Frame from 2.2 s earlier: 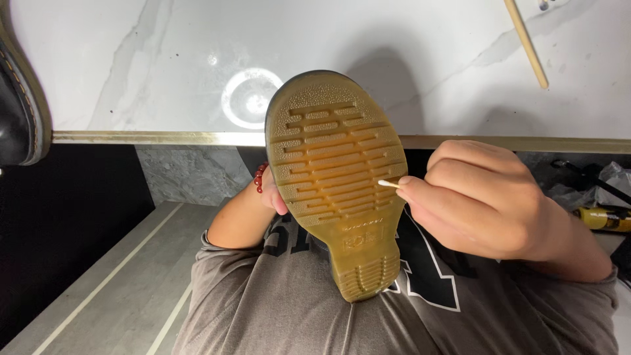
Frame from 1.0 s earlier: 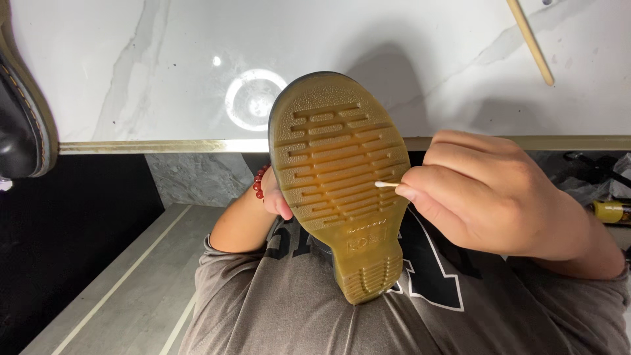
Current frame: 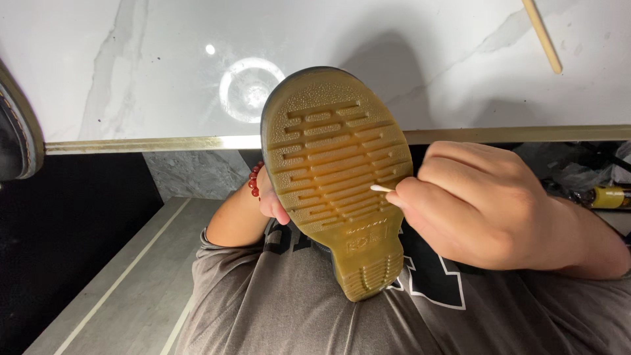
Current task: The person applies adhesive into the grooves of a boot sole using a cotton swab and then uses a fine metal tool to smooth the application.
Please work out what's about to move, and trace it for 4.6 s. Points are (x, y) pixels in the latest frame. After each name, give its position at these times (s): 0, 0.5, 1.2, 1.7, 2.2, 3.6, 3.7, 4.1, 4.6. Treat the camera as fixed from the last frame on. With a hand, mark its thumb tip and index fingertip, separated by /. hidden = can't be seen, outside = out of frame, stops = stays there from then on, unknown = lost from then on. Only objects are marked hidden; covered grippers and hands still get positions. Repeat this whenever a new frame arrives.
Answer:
black boot with amber sole: (340, 177) (339, 178) (341, 175) (340, 178) (339, 178) (322, 183) (325, 184) (329, 185) (341, 169)
wooden cotton swab: (386, 189) (396, 186) (388, 192) (385, 191) (381, 194) (409, 202) (401, 208) (392, 189) (379, 195)
left hand: (281, 221)/(326, 178) (279, 220)/(327, 175) (282, 225)/(328, 188) (283, 225)/(326, 191) (276, 223)/(322, 181) (274, 182)/(309, 82) (272, 183)/(306, 80) (242, 164)/(332, 133) (303, 233)/(329, 112)
right hand: (398, 187)/(410, 190) (399, 186)/(415, 188) (398, 196)/(397, 184) (394, 193)/(392, 186) (394, 192)/(394, 190) (413, 197)/(417, 183) (410, 199)/(413, 189) (403, 190)/(405, 178) (398, 189)/(400, 182)

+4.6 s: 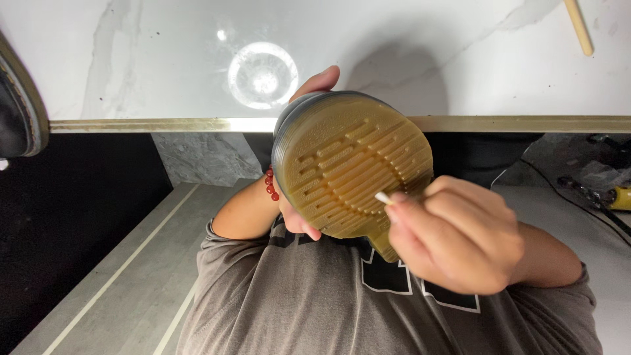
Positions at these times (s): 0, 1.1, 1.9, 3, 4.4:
black boot with amber sole: (347, 172) (355, 177) (360, 176) (355, 187) (356, 192)
wooden cotton swab: (386, 200) (331, 232) (329, 231) (335, 231) (345, 225)
left hand: (308, 235)/(337, 113) (313, 227)/(345, 75) (316, 228)/(343, 78) (313, 216)/(346, 65) (314, 205)/(348, 71)
right hand: (406, 194)/(409, 188) (345, 230)/(337, 224) (340, 233)/(337, 222) (348, 228)/(346, 228) (356, 225)/(354, 225)

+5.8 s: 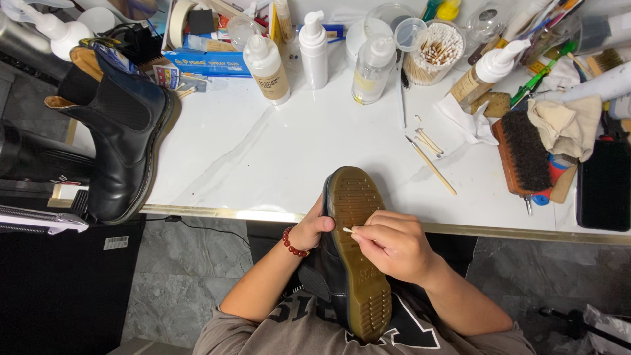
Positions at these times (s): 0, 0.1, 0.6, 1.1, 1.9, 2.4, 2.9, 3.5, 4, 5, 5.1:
left hand: (330, 222)/(352, 184) (330, 225)/(353, 184) (329, 227)/(351, 185) (332, 230)/(352, 185) (330, 232)/(353, 184) (328, 232)/(351, 183) (329, 231)/(353, 183) (325, 237)/(352, 182) stops

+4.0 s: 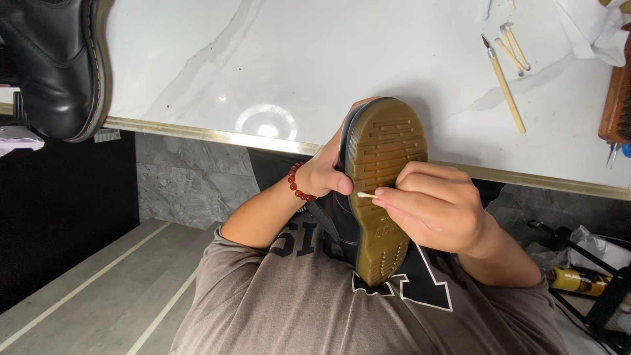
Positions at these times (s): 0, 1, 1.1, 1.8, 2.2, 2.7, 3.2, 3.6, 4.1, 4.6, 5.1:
black boot with amber sole: (375, 185) (369, 204) (370, 203) (368, 203) (367, 201) (367, 202) (369, 201) (367, 202) (367, 206) (369, 192) (371, 190)
wooden cotton swab: (372, 196) (368, 201) (379, 198) (372, 198) (369, 195) (371, 197) (381, 194) (377, 197) (367, 201) (362, 207) (368, 205)
left hand: (347, 189)/(384, 105) (346, 189)/(383, 109) (346, 193)/(381, 111) (344, 185)/(378, 111) (345, 182)/(378, 117) (346, 187)/(379, 110) (340, 188)/(384, 126) (336, 188)/(381, 130) (340, 187)/(383, 124) (338, 198)/(375, 133) (329, 193)/(381, 121)
right hand: (376, 198)/(382, 189) (374, 202)/(382, 196) (380, 202)/(387, 197) (377, 199)/(383, 197) (374, 198)/(383, 196) (375, 200)/(382, 195) (384, 198)/(392, 193) (380, 198)/(390, 193) (372, 201)/(381, 197) (371, 208)/(376, 206) (378, 202)/(382, 198)

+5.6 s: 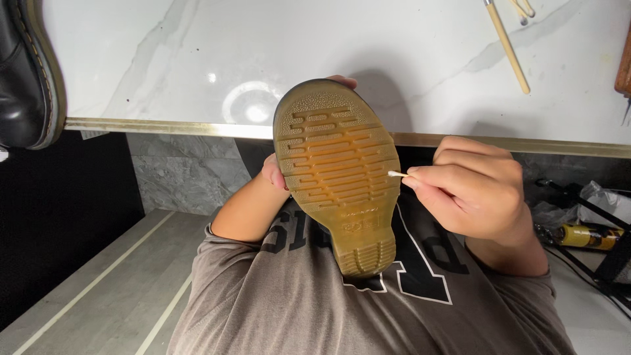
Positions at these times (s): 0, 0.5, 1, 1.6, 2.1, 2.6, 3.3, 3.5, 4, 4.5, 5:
black boot with amber sole: (340, 176) (343, 175) (349, 167) (355, 162) (353, 164) (350, 163) (346, 164) (347, 165) (352, 162) stops
wooden cotton swab: (403, 176) (408, 176) (397, 160) (405, 160) (410, 161) (422, 175) (465, 147) (445, 160) (397, 157) (423, 163) (428, 149)
left hand: (282, 184)/(349, 88) (288, 189)/(347, 91) (315, 202)/(346, 96) (326, 211)/(354, 90) (323, 211)/(354, 91) (324, 211)/(351, 91) (306, 210)/(347, 95) (304, 207)/(346, 92) (325, 212)/(352, 92) (328, 205)/(350, 89) (319, 206)/(350, 94)
right hand: (407, 171)/(417, 169) (411, 174)/(423, 168) (411, 166)/(408, 160) (412, 161)/(414, 161) (416, 158)/(424, 155) (392, 161)/(396, 151) (427, 152)/(428, 147) (409, 161)/(417, 152) (399, 156)/(403, 151) (400, 156)/(402, 148) (406, 161)/(402, 161)

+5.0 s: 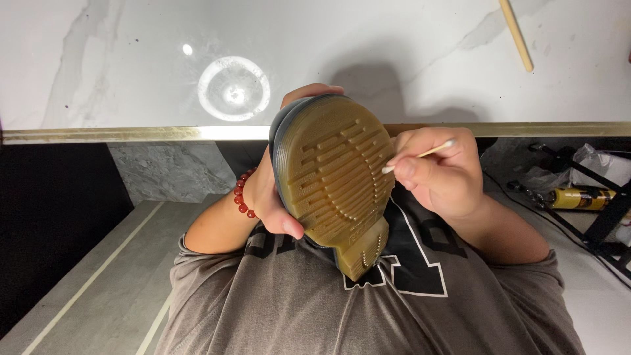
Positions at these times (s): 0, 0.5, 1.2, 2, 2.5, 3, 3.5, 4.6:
black boot with amber sole: (335, 182) (335, 184) (318, 188) (317, 191) (328, 175) (339, 180) (354, 173) (350, 170)
wooden cotton swab: (420, 156) (426, 190) (452, 170) (374, 199) (379, 189) (333, 202) (310, 207) (323, 201)
left hand: (299, 233)/(327, 98) (299, 238)/(335, 95) (259, 221)/(326, 86) (248, 212)/(332, 84) (261, 188)/(341, 71) (268, 190)/(347, 90) (294, 187)/(353, 122) (286, 183)/(343, 123)
right hand: (396, 170)/(391, 169) (391, 173)/(401, 165) (413, 178)/(404, 172) (375, 191)/(384, 189) (400, 187)/(395, 183) (359, 201)/(350, 198) (336, 204)/(319, 200) (348, 194)/(339, 194)

